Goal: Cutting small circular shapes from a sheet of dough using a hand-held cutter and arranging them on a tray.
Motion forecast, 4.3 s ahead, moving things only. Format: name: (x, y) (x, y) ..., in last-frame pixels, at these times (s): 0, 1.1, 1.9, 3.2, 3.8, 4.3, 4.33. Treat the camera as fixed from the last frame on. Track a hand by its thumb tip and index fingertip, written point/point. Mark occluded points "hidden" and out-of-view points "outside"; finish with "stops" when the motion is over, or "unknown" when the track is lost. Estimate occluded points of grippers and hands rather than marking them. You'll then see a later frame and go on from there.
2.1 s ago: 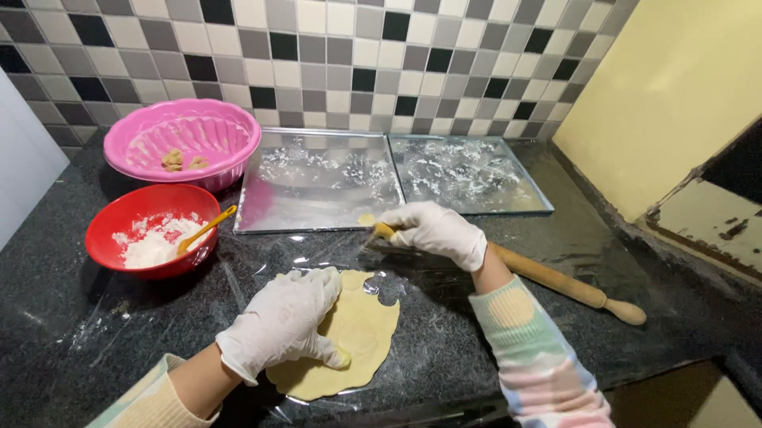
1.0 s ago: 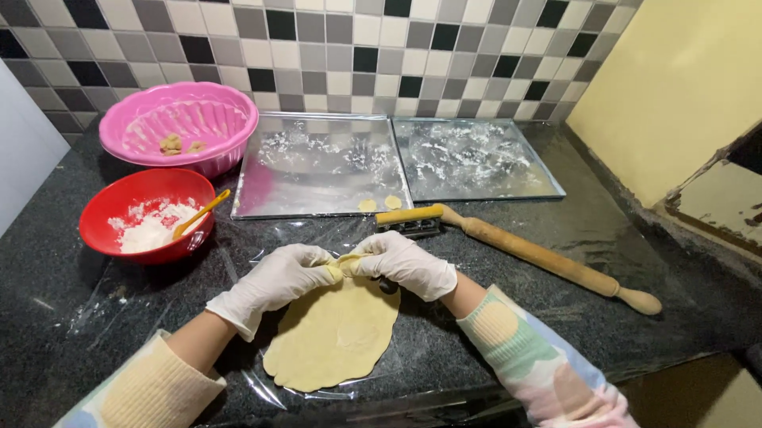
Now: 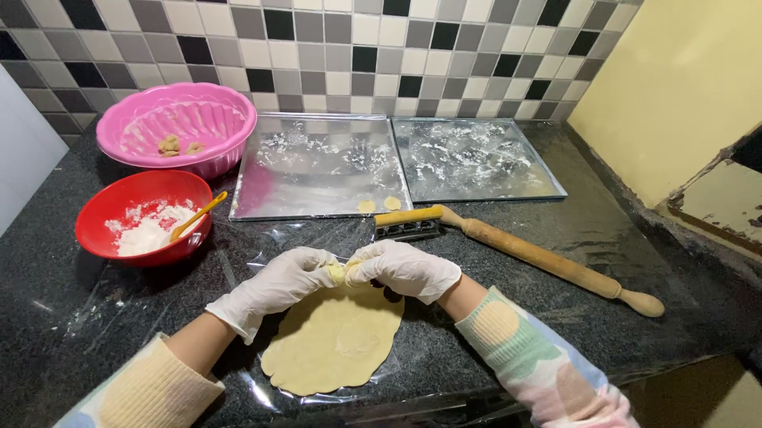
left hand: (354, 278)/(353, 277) (342, 277)/(346, 266) (346, 266)/(345, 257) (353, 273)/(355, 269) (351, 277)/(358, 269) (344, 268)/(346, 268) (343, 267)/(345, 268)
right hand: (346, 279)/(346, 273) (338, 287)/(354, 251) (354, 274)/(359, 271) (357, 276)/(357, 272) (356, 280)/(357, 276) (364, 280)/(367, 277) (364, 278)/(368, 276)

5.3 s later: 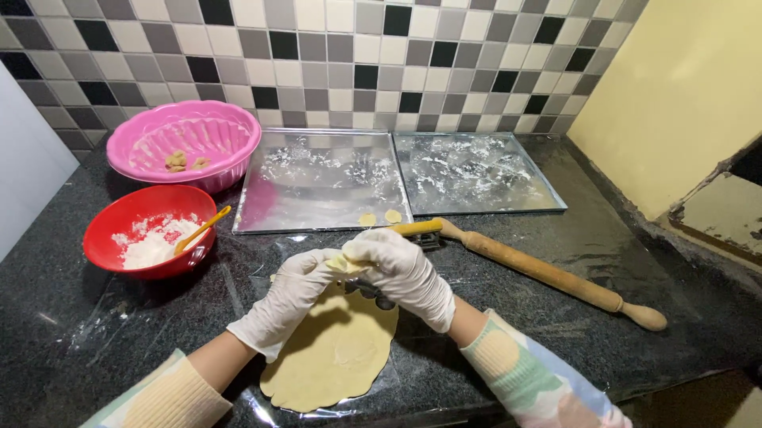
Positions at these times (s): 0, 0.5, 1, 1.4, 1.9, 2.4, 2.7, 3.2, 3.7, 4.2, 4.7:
yellow-handled metal dough cutter: (414, 233) (414, 233) (414, 233) (414, 233) (414, 233) (414, 233) (414, 233) (397, 240) (404, 237) (398, 238) (396, 237)
small dough circle: (346, 264) (342, 258) (342, 261) (342, 260) (342, 260) (334, 255) (345, 269) (329, 209) (347, 218) stops
left hand: (351, 260)/(354, 255) (340, 249)/(340, 242) (353, 257)/(348, 243) (340, 255)/(339, 251) (346, 257)/(346, 253) (327, 249)/(337, 251) (358, 264)/(358, 263) (336, 205)/(337, 199) (349, 207)/(351, 210) (340, 330)/(348, 267) (342, 311)/(326, 296)
right hand: (349, 254)/(343, 248) (346, 265)/(344, 256) (349, 262)/(347, 252) (345, 268)/(343, 259) (345, 262)/(346, 246) (347, 266)/(343, 253) (341, 275)/(340, 266) (399, 240)/(389, 219) (409, 235)/(405, 223) (405, 235)/(401, 221) (403, 237)/(398, 221)

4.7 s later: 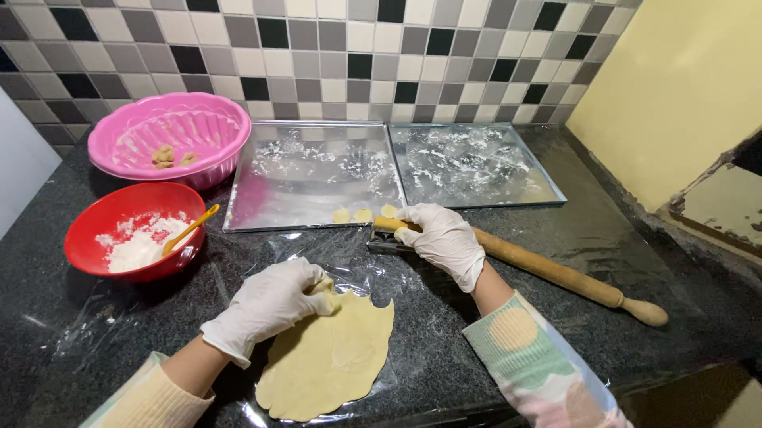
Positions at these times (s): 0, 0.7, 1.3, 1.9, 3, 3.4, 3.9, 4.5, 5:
yellow-handled metal dough cutter: (393, 234) (377, 275) (376, 277) (385, 275) (403, 234) (424, 232) stops
rolled dough sheet: (326, 352) (318, 327) (315, 325) (315, 325) (315, 326) (316, 327) (322, 310) (326, 323) (325, 326)
left hand: (338, 312)/(322, 296) (319, 283)/(313, 275) (314, 284)/(309, 280) (313, 285)/(312, 272) (313, 288)/(315, 272) (314, 286)/(314, 272) (320, 259)/(321, 246) (343, 276)/(344, 248) (332, 280)/(336, 267)
right hand: (400, 233)/(395, 217) (366, 282)/(349, 263) (367, 276)/(369, 274) (370, 278)/(369, 263) (391, 238)/(381, 226) (356, 299)/(355, 269) (353, 290)/(363, 282) (331, 266)/(335, 265) (332, 271)/(330, 267)

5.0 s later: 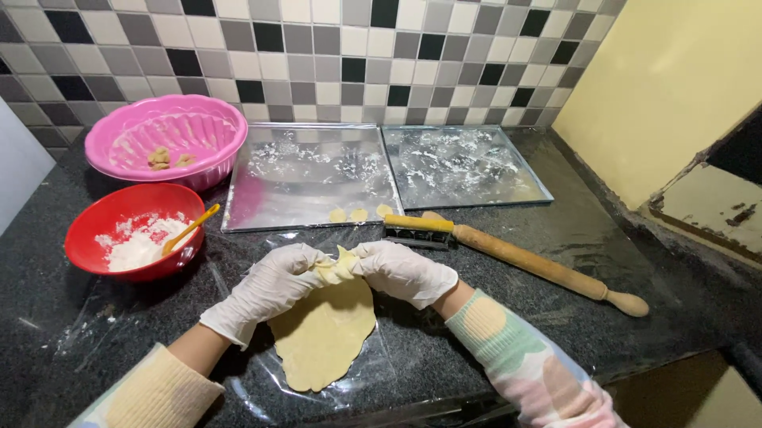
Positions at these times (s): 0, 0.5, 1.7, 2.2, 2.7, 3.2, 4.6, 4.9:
yellow-handled metal dough cutter: (418, 229) (418, 229) (418, 229) (418, 229) (418, 229) (418, 229) (404, 232) (399, 229)
small dough circle: hidden hidden (344, 261) (349, 254) (347, 256) (349, 245) (306, 220) (306, 220)
left hand: (330, 279)/(333, 267) (332, 266)/(332, 258) (331, 263)/(333, 255) (334, 262)/(334, 255) (339, 272)/(336, 272) (350, 281)/(350, 277) (326, 287)/(314, 285) (329, 271)/(330, 258)
right hand: (330, 270)/(328, 266) (331, 280)/(337, 246) (341, 257)/(338, 256) (342, 253)/(344, 253) (340, 255)/(341, 253) (342, 246)/(341, 242) (398, 238)/(401, 219) (410, 227)/(403, 221)

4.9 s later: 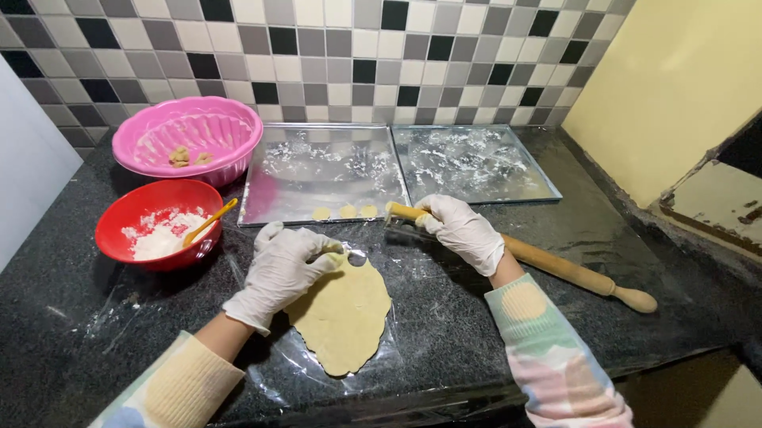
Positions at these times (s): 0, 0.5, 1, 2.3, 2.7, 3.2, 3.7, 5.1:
yellow-handled metal dough cutter: (408, 221) (383, 268) (381, 264) (385, 270) (385, 271) (385, 272) (408, 229) (428, 234)
left hand: (341, 261)/(342, 249) (333, 262)/(338, 250) (326, 257)/(331, 253) (322, 257)/(326, 253) (325, 262)/(319, 264) (316, 278)/(313, 270) (309, 265)/(304, 267) (329, 253)/(328, 247)
right hand: (420, 220)/(413, 214) (393, 268)/(386, 255) (389, 264)/(377, 251) (378, 275)/(369, 258) (379, 280)/(370, 264) (378, 280)/(369, 265) (397, 226)/(388, 218) (370, 295)/(352, 263)

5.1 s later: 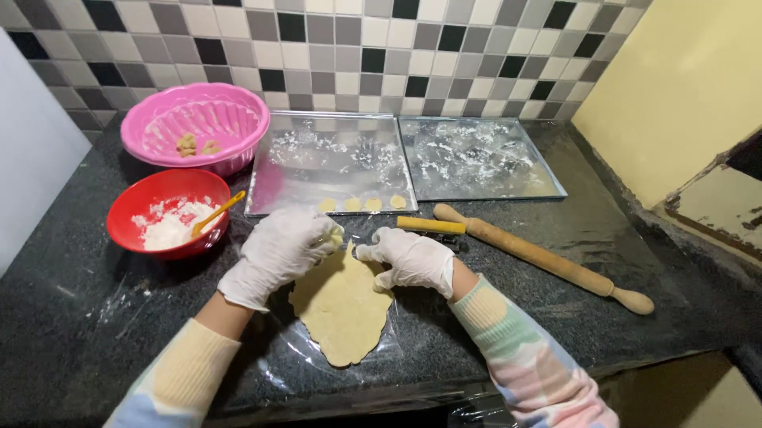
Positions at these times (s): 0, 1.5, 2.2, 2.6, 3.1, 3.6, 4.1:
left hand: (335, 246)/(334, 240) (357, 262)/(353, 257) (352, 261)/(349, 256) (355, 261)/(348, 259) (355, 261)/(348, 259) (381, 259)/(375, 255) (376, 260)/(367, 258)
right hand: (373, 288)/(356, 256) (359, 268)/(365, 268) (351, 280)/(365, 273) (374, 275)/(366, 251) (385, 268)/(375, 247) (372, 258)/(362, 247) (376, 268)/(376, 263)

